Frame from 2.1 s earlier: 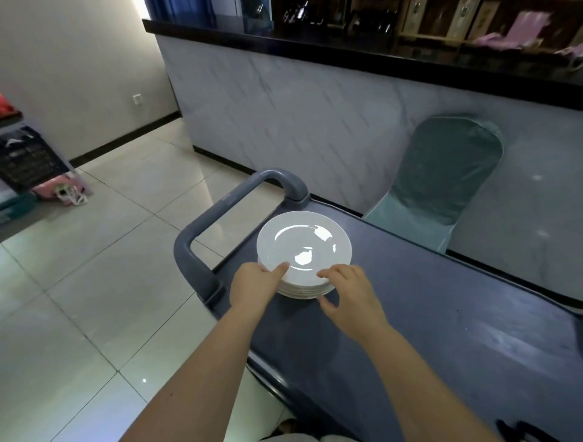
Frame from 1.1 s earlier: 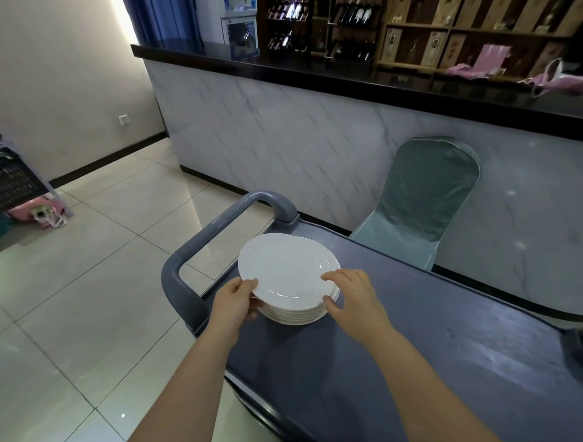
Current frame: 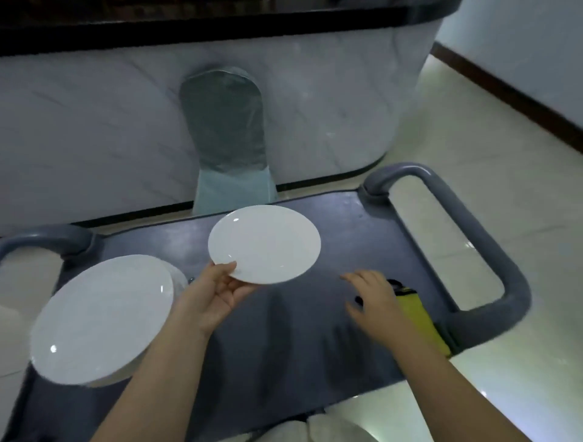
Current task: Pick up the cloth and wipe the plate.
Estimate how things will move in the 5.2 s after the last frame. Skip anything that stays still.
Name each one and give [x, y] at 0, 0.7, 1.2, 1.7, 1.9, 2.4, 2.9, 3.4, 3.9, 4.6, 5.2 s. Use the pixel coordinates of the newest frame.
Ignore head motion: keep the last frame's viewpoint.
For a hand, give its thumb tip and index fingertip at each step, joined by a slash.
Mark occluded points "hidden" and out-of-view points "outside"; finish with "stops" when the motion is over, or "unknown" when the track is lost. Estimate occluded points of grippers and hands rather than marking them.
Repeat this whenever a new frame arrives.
white round plate: [264, 244] [301, 257] [264, 254] [275, 260] [285, 243] [287, 237] [287, 267] [267, 280] [263, 278] [255, 249] [257, 257]
yellow cloth with black trim: [417, 315] [383, 283] [276, 217] [288, 205] [270, 261] [300, 252] [342, 183] [269, 231] [279, 232] [317, 235] [306, 228]
left hand: [238, 268]/[242, 255] [283, 291]/[280, 264] [248, 292]/[245, 262] [251, 297]/[251, 253] [266, 290]/[264, 255] [266, 279]/[260, 235] [247, 247]/[258, 237] [255, 236]/[247, 237] [244, 235]/[230, 242] [188, 237]/[197, 253] [198, 208]/[203, 237]
right hand: [345, 301]/[341, 276] [383, 294]/[387, 275] [296, 241]/[284, 213] [303, 232]/[292, 197] [290, 284]/[271, 247] [317, 278]/[300, 240] [341, 186]/[342, 165] [256, 267]/[246, 207] [252, 256]/[261, 217] [299, 237]/[305, 198] [286, 230]/[294, 194]

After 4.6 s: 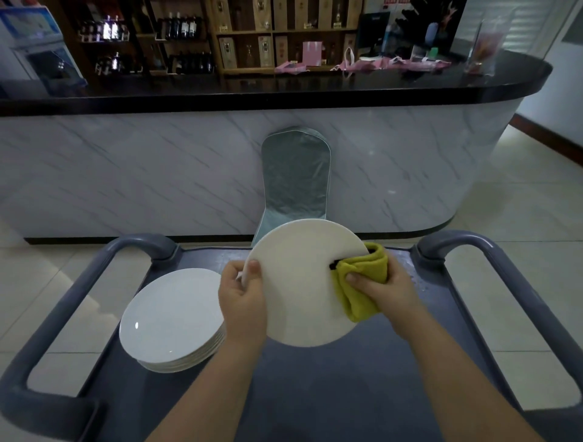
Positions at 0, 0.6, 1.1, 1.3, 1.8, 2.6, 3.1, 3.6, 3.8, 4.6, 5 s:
white round plate: [305, 283] [305, 290] [301, 288] [304, 316] [304, 291] [308, 302] [297, 300] [299, 269] [305, 284] [297, 290] [298, 294]
yellow cloth with black trim: [361, 279] [352, 270] [346, 274] [328, 286] [332, 260] [333, 268] [325, 271] [344, 267] [352, 287] [335, 271] [336, 271]
left hand: [255, 261]/[259, 275] [268, 239]/[267, 263] [261, 240]/[267, 255] [303, 270]/[302, 273] [289, 240]/[291, 249] [313, 245]/[306, 255] [294, 251]/[296, 255] [250, 241]/[258, 242] [253, 268]/[266, 275] [293, 241]/[286, 249] [301, 245]/[295, 252]
right hand: [345, 279]/[355, 247] [334, 270]/[347, 242] [329, 275]/[342, 245] [310, 297]/[316, 263] [318, 265]/[326, 235] [319, 275]/[324, 247] [308, 280]/[317, 250] [324, 264]/[341, 239] [339, 278]/[355, 264] [318, 278]/[330, 250] [317, 278]/[330, 246]

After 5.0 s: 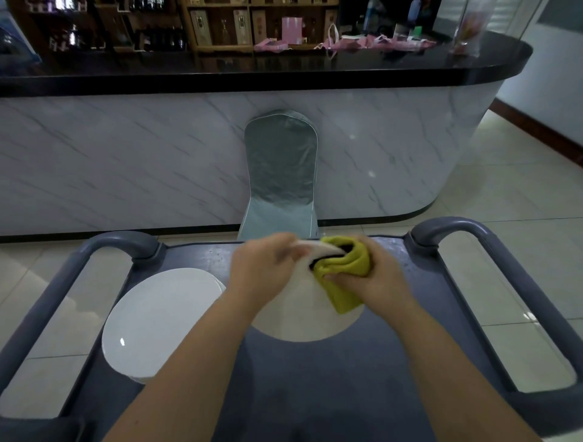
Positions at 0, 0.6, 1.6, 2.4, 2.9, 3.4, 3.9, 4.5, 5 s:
white round plate: [302, 296] [315, 246] [267, 277] [304, 320] [269, 319] [248, 302] [248, 295] [266, 313] [271, 305]
yellow cloth with black trim: [342, 269] [360, 275] [295, 279] [314, 276] [286, 288] [259, 308] [271, 316] [279, 246] [315, 253]
left hand: [303, 243]/[296, 250] [261, 269]/[277, 280] [256, 284]/[256, 271] [295, 328]/[292, 303] [270, 346]/[265, 308] [243, 336]/[245, 298] [232, 329]/[236, 290] [254, 332]/[255, 295] [249, 325]/[247, 288]
right hand: [321, 278]/[334, 243] [345, 266]/[364, 249] [291, 297]/[290, 254] [304, 297]/[306, 264] [279, 309]/[278, 279] [255, 333]/[250, 301] [269, 341]/[258, 313] [276, 260]/[270, 236] [314, 260]/[307, 240]

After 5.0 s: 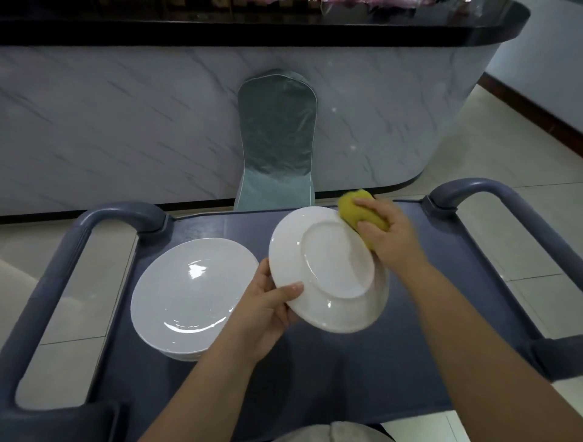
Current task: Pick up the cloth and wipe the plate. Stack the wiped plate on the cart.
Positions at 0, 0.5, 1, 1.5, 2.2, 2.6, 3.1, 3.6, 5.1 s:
white round plate: [328, 269] [314, 245] [318, 239] [343, 289] [318, 242] [334, 270] [334, 284] [358, 259] [412, 244]
yellow cloth with black trim: [362, 214] [383, 263] [322, 288] [308, 239] [331, 301] [388, 243] [358, 255] [385, 272] [428, 235]
left hand: [309, 291]/[296, 253] [306, 264]/[298, 241] [313, 265]/[308, 251] [329, 311]/[327, 269] [307, 275]/[301, 252] [323, 309]/[318, 269] [336, 319]/[327, 276] [363, 288]/[353, 253] [388, 233]/[376, 231]
right hand: [360, 222]/[353, 200] [374, 279]/[379, 248] [325, 312]/[305, 291] [313, 262]/[294, 238] [329, 322]/[318, 297] [374, 253]/[378, 229] [350, 275]/[345, 245] [380, 299]/[371, 270] [428, 250]/[422, 225]

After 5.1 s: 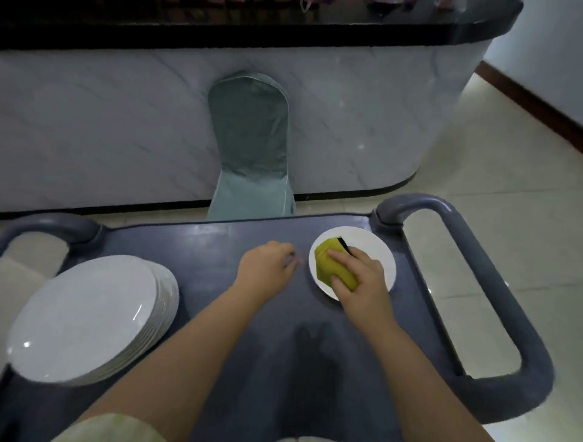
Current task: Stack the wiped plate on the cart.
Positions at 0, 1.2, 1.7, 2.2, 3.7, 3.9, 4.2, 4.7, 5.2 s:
white round plate: [82, 317] [91, 316] [45, 324] [20, 317] [279, 288] [274, 290] [279, 286] [264, 332] [263, 323]
yellow cloth with black trim: [334, 262] [155, 293] [138, 292] [143, 282] [265, 297] [319, 290] [277, 315] [290, 288] [301, 297]
left hand: [301, 257]/[293, 252] [45, 366]/[52, 386] outside outside [253, 345]/[251, 291] [248, 349]/[248, 294] [247, 331]/[247, 290] [236, 293]/[244, 295] [208, 294]/[223, 305]
right hand: [334, 278]/[328, 251] [164, 309]/[140, 290] [148, 307]/[121, 288] [153, 300]/[128, 279] [269, 322]/[259, 285] [323, 308]/[313, 275] [281, 339]/[269, 308] [297, 289]/[282, 257] [287, 304]/[295, 266]

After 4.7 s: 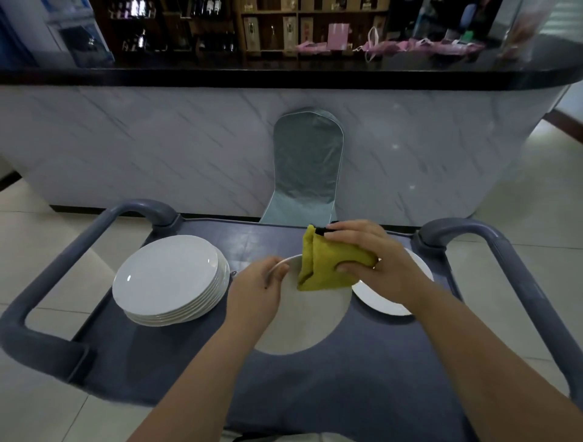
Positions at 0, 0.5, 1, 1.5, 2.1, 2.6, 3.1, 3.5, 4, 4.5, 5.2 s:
white round plate: [301, 308] [302, 296] [300, 290] [308, 299] [307, 293] [309, 313] [312, 293] [313, 275] [320, 302] [306, 272] [314, 268]
yellow cloth with black trim: [330, 261] [337, 272] [343, 283] [326, 265] [343, 274] [335, 284] [336, 260] [357, 277] [340, 264] [353, 272] [358, 280]
left hand: [284, 261]/[289, 267] [264, 254]/[275, 263] [273, 245]/[280, 250] [301, 250]/[303, 251] [305, 237]/[297, 244] [307, 258]/[297, 269] [291, 237]/[296, 247] [261, 243]/[257, 240] [310, 241]/[308, 254] [262, 235]/[273, 246] [262, 273]/[271, 271]
right hand: [335, 262]/[326, 233] [325, 276]/[336, 245] [324, 290]/[336, 260] [310, 278]/[318, 243] [324, 272]/[336, 247] [316, 291]/[328, 260] [320, 266]/[332, 236] [345, 266]/[359, 252] [323, 268]/[332, 240] [336, 267]/[349, 241] [346, 263]/[358, 256]

